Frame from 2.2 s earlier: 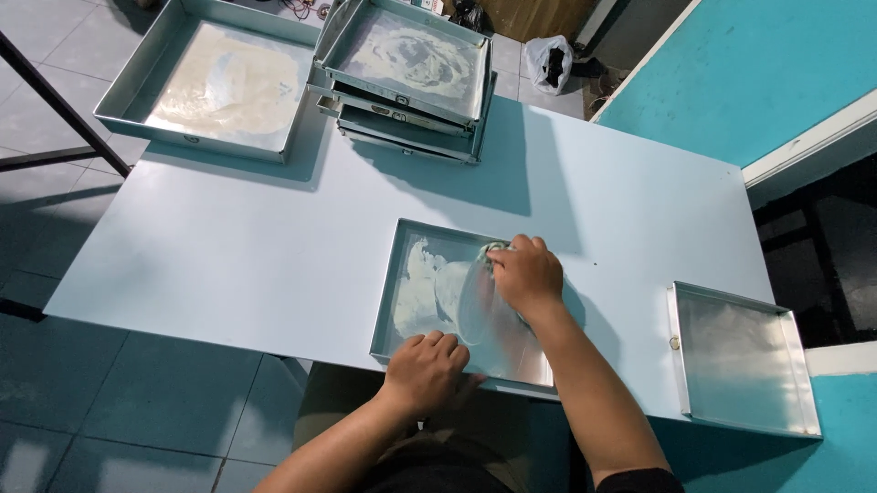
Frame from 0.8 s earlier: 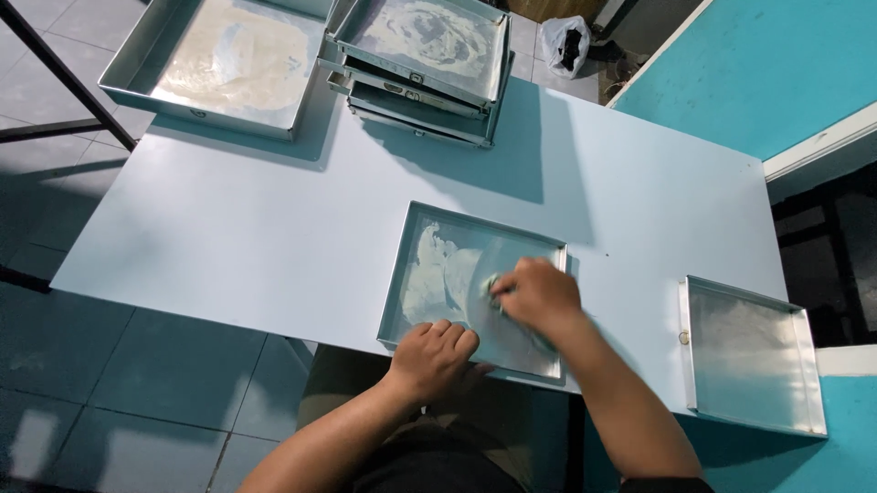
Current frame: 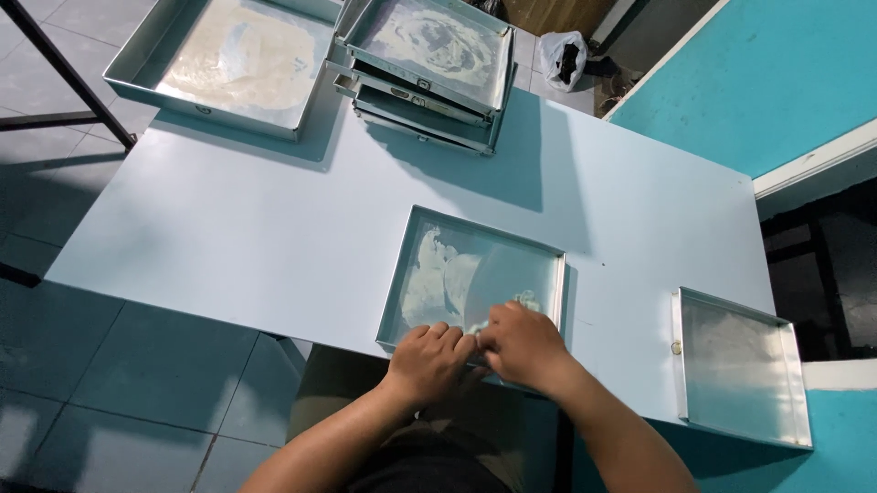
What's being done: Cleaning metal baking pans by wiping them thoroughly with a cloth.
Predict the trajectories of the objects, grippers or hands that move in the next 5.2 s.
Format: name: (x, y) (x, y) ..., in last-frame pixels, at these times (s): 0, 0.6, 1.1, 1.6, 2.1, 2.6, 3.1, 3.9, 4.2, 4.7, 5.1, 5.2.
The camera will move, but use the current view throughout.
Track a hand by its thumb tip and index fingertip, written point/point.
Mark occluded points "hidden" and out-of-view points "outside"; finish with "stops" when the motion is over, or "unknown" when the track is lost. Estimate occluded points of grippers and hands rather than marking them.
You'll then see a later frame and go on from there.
light green cloth: (510, 314) (501, 248) (489, 297) (513, 289) (500, 279) (507, 286) (506, 270) (517, 286) (510, 281) (496, 319) (510, 274) (507, 269)
right hand: (486, 346)/(486, 351) (511, 248)/(492, 249) (469, 327)/(465, 327) (505, 278)/(495, 277) (483, 301)/(472, 289) (510, 301)/(499, 292) (489, 280)/(484, 271) (507, 270)/(502, 263) (500, 263)/(497, 255) (470, 344)/(465, 332) (492, 260)/(489, 255) (491, 252)/(489, 246)

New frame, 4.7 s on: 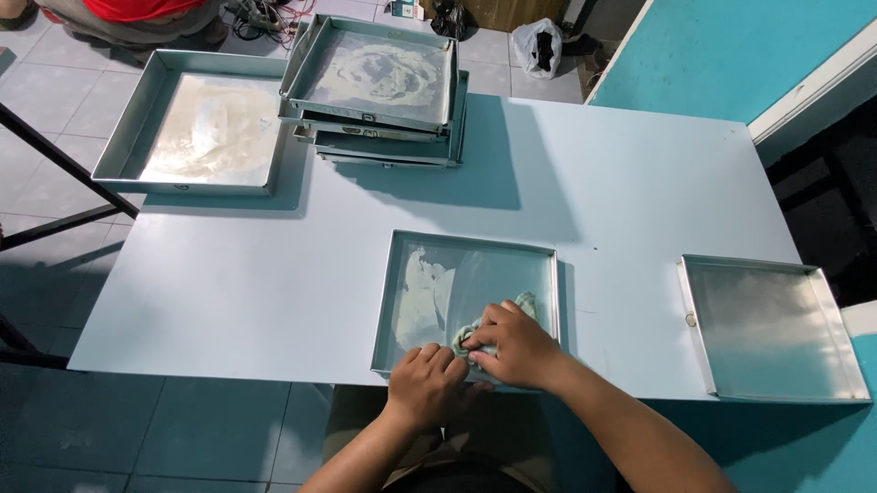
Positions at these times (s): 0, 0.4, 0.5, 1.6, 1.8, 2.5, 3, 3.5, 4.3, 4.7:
light green cloth: (493, 326) (501, 278) (498, 273) (503, 277) (502, 277) (503, 277) (495, 269) (486, 317) (479, 296) (494, 273)
left hand: (491, 382)/(454, 375) (492, 385)/(456, 376) (491, 385)/(457, 376) (490, 385)/(457, 372) (485, 377)/(456, 368) (388, 273)/(381, 279) stops
right hand: (471, 356)/(465, 345) (480, 268)/(478, 263) (479, 260)/(477, 255) (488, 266)/(482, 260) (486, 268)/(482, 261) (483, 269)/(482, 263) (466, 265)/(463, 257) (472, 335)/(468, 330) (463, 310)/(458, 304) (468, 262)/(467, 256)

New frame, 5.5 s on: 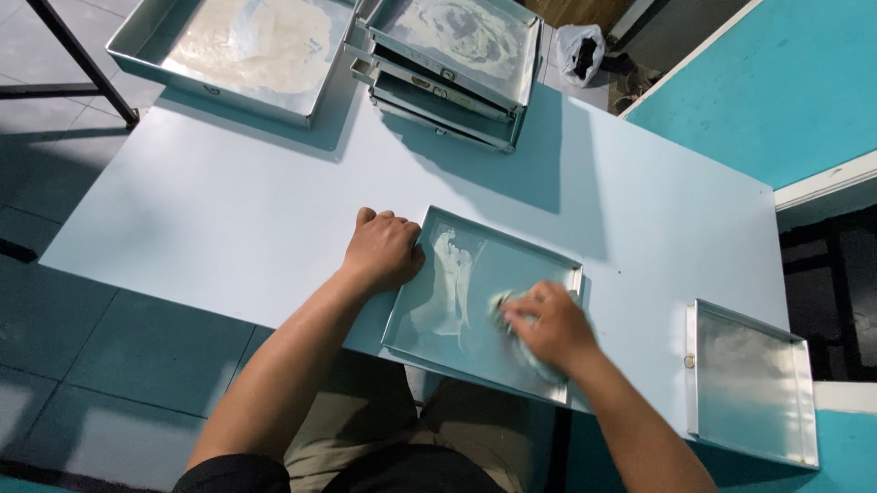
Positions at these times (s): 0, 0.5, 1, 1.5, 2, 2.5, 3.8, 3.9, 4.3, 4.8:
light green cloth: (521, 326) (479, 311) (522, 316) (476, 306) (492, 315) (456, 304) (507, 316) (523, 323) (485, 307) (484, 308)
right hand: (509, 319)/(507, 312) (464, 348)/(457, 343) (514, 339)/(510, 340) (453, 350)/(448, 346) (464, 357)/(462, 356) (420, 346)/(421, 346) (482, 341)/(478, 339) (505, 350)/(503, 351) (456, 342)/(454, 339) (443, 354)/(440, 347)

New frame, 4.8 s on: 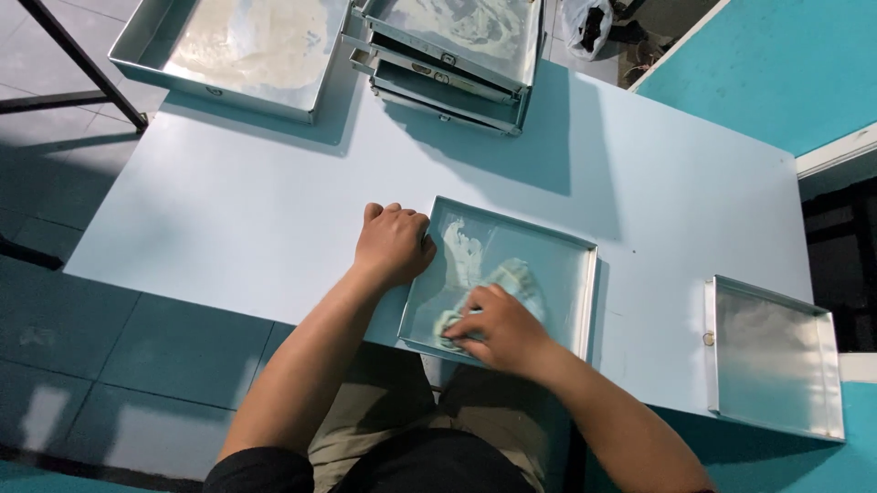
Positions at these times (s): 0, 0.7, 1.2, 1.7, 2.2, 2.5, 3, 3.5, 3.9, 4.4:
light green cloth: (496, 296) (533, 253) (532, 312) (529, 252) (526, 295) (522, 300) (526, 252) (508, 300) (518, 248) (492, 281)
right hand: (457, 343)/(454, 336) (505, 248)/(505, 238) (494, 344)/(490, 338) (498, 238)/(494, 229) (484, 318)/(473, 308) (482, 317)/(474, 310) (491, 238)/(488, 230) (465, 332)/(456, 324) (486, 232)/(481, 225) (443, 311)/(443, 307)

